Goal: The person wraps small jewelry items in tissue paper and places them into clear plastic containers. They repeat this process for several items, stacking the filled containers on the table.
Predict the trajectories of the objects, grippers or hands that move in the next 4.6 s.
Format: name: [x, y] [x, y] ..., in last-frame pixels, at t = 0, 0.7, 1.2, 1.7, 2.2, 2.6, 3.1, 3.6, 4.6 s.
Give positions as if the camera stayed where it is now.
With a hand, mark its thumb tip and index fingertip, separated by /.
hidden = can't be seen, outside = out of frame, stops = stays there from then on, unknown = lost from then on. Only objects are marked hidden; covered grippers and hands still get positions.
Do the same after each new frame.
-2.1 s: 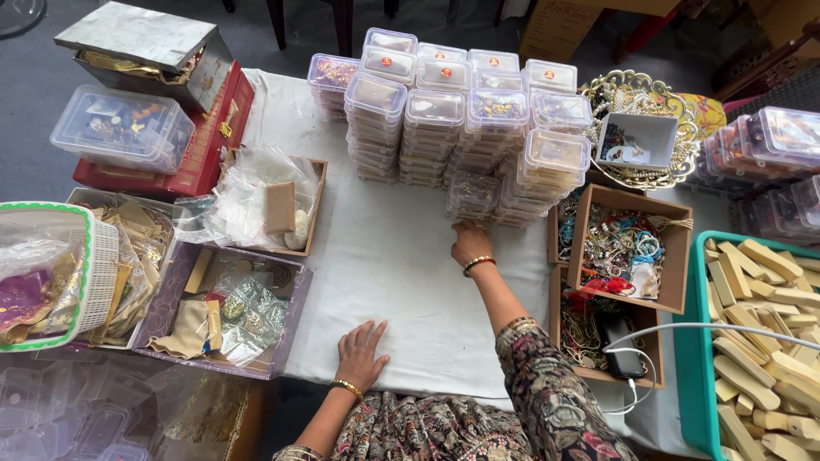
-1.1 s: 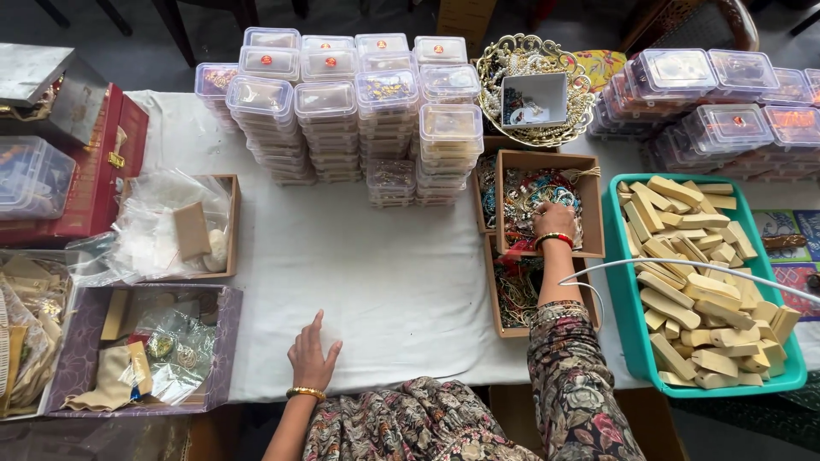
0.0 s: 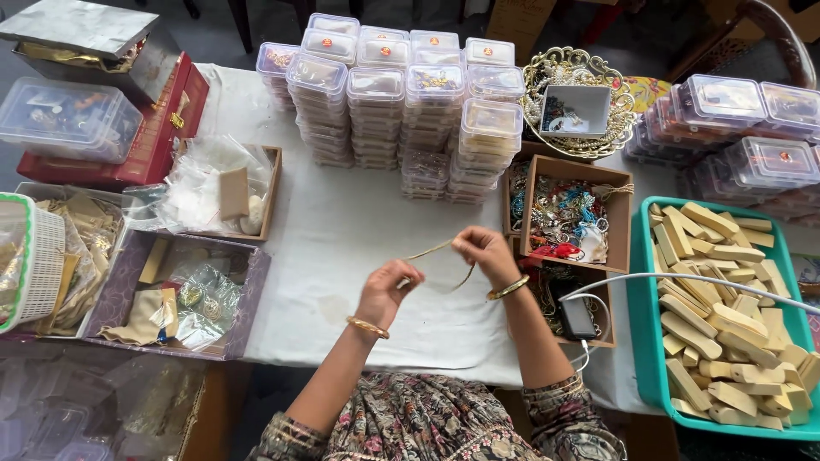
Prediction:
gold chain necklace: [442, 247] [395, 276] [397, 299] [414, 308] [396, 309] [402, 304] [409, 298] [427, 293] [427, 293]
left hand: [410, 266]/[416, 277] [384, 270]/[399, 263] [395, 302]/[397, 303] [408, 315]/[410, 310] [384, 300]/[381, 281] [412, 326]/[392, 277] [233, 285]/[202, 270] [136, 274]/[113, 268] [165, 268]/[171, 269]
right hand: [453, 243]/[451, 246] [411, 287]/[413, 287] [406, 307]/[402, 298] [427, 306]/[402, 279] [409, 285]/[383, 285] [410, 275]/[376, 277] [407, 286]/[400, 279] [428, 275]/[420, 277] [426, 277]/[419, 277]

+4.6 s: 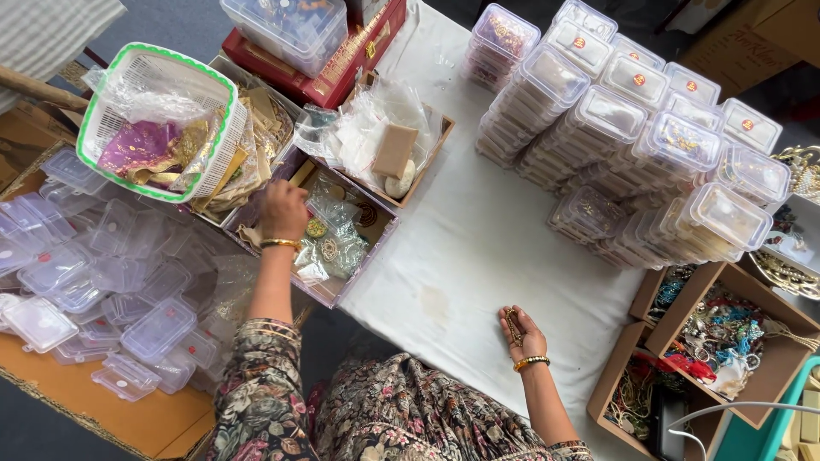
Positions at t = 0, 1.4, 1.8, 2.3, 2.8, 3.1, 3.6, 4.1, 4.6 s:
gold chain necklace: [515, 325] [510, 331] [505, 333] [512, 359] [508, 364] [507, 367] [485, 329] [484, 327] [484, 322]
small clear zip bag: hidden [364, 134] [452, 223] [475, 296] [465, 292] [462, 287] [462, 287] [463, 293] [465, 300]
beige cloth pouch: [256, 233] [274, 234] stops
left hand: [295, 190]/[299, 193] [368, 128]/[366, 132] [445, 218]/[444, 208] [467, 306]/[473, 299] [473, 315]/[468, 305] [465, 302]/[463, 299] [461, 308]/[460, 307] [465, 309]/[463, 307] [467, 310]/[466, 305]
right hand: [523, 311]/[513, 306] [522, 317]/[513, 311] [518, 317]/[506, 312] [525, 345]/[512, 339] [527, 349]/[504, 342] [521, 350]/[501, 344] [496, 314]/[480, 307] stops

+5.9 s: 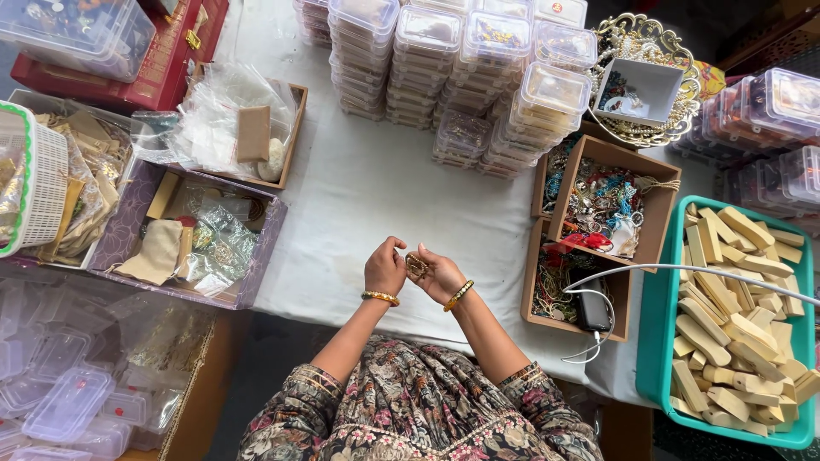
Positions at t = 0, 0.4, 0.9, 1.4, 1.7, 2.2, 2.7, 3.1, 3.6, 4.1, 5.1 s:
gold chain necklace: [416, 266] [419, 263] [416, 254] [422, 260] [425, 265] [431, 272] [428, 269] [425, 268] [430, 256] [426, 258] [416, 261]
small clear zip bag: [404, 254] [417, 260] [419, 255] [422, 257] [424, 261] [432, 264] [427, 262] [425, 260] [433, 251] [430, 249] [416, 258]
left hand: [399, 256]/[401, 247] [408, 261]/[412, 252] [411, 256]/[417, 246] [415, 258]/[422, 233] [422, 249]/[423, 227] [422, 252]/[424, 253] [415, 246]/[418, 236] [420, 255]/[421, 235] [416, 258]/[414, 260] [413, 237]/[424, 248] [420, 268]/[413, 228]
right hand: [423, 243]/[411, 256] [423, 261]/[415, 256] [432, 263]/[431, 249] [438, 275]/[423, 266] [429, 270]/[429, 265] [442, 254]/[441, 249] [448, 260]/[436, 256] [434, 257]/[432, 253] [442, 247]/[440, 243] [435, 248]/[433, 238] [433, 253]/[433, 241]

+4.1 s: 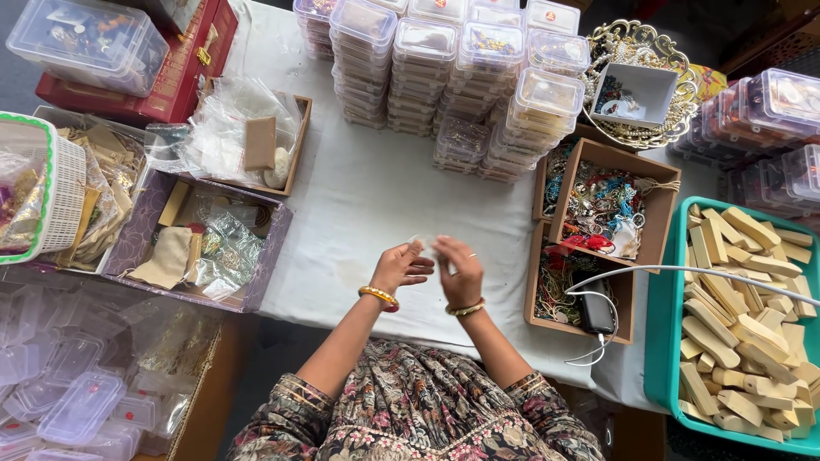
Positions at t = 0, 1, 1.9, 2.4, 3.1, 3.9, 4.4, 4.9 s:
gold chain necklace: [430, 263] [420, 266] [430, 262] [425, 266] [397, 261] [373, 244] [363, 246] [377, 247]
small clear zip bag: [433, 254] [420, 263] [430, 259] [427, 265] [400, 257] [376, 241] [366, 244] [380, 244]
left hand: [417, 242]/[427, 254] [424, 273]/[417, 234] [427, 269]/[412, 232] [421, 269]/[419, 245] [355, 256]/[354, 238] [98, 273]/[98, 271] [151, 203]/[126, 191] [124, 199]/[112, 196]
right hand: [438, 252]/[435, 242] [436, 258]/[436, 246] [441, 251]/[443, 253] [426, 271]/[427, 254] [401, 259]/[401, 245] [377, 241]/[377, 230] [367, 243]/[367, 233] [381, 244]/[381, 234]

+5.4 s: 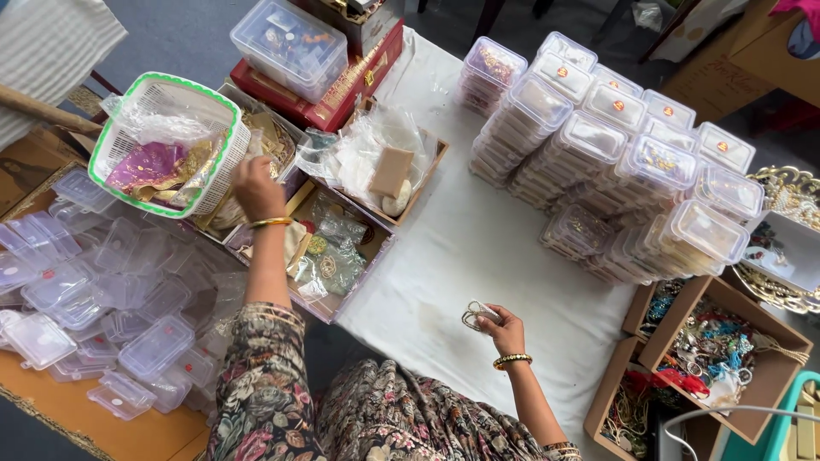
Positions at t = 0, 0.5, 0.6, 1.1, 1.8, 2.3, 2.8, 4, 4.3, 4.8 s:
gold chain necklace: [475, 316] [522, 332] [531, 335] [519, 349] [516, 357] [523, 352] hidden hidden hidden hidden
small clear zip bag: [479, 315] [537, 324] [535, 336] [523, 350] [521, 357] [527, 354] hidden hidden hidden hidden
gold and silver patterned pouch: hidden [483, 303] [460, 299] [460, 295] [474, 293] [473, 296] [475, 301] [484, 308] [486, 311] [516, 309]
left hand: [264, 168]/[267, 162] [461, 335]/[464, 336] [433, 322]/[433, 322] [507, 333]/[503, 312] [483, 327]/[498, 317] [484, 327]/[488, 319] [500, 341]/[504, 336] [457, 352]/[484, 341] [433, 317]/[451, 305] [477, 298]/[471, 292]
right hand: [481, 317]/[482, 306] [529, 327]/[533, 319] [536, 336]/[541, 329] [523, 352]/[527, 343] [522, 358]/[525, 348] [529, 355]/[532, 347] [494, 325]/[494, 322] [524, 335]/[528, 326] [483, 367]/[493, 339] [560, 318]/[562, 312]

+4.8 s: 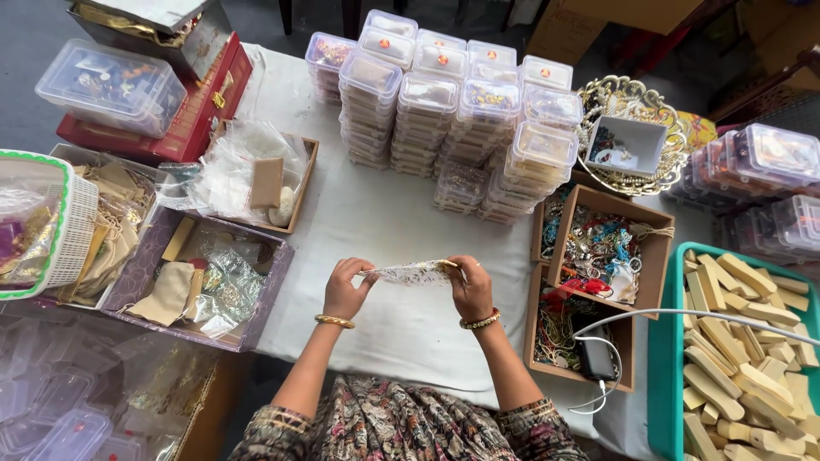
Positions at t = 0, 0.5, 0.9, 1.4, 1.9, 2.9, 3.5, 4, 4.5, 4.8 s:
gold and silver patterned pouch: [413, 273] [414, 276] [414, 296] [414, 296] [417, 298] [404, 299] [415, 295] [419, 310] [426, 308] [429, 305]
left hand: [377, 275]/[371, 271] [385, 289]/[379, 285] [383, 299]/[379, 299] [382, 294]/[376, 287] [380, 298]/[385, 280] [406, 313]/[421, 296] [401, 300]/[407, 270] [411, 308]/[421, 298] [421, 310]/[421, 288] [426, 309]/[425, 286]
right hand: [449, 266]/[450, 261] [455, 282]/[455, 278] [445, 310]/[444, 297] [447, 295]/[455, 301] [449, 300]/[453, 281] [431, 299]/[434, 291] [425, 306]/[427, 300] [434, 310]/[431, 304] [450, 313]/[437, 306] [436, 305]/[438, 286]

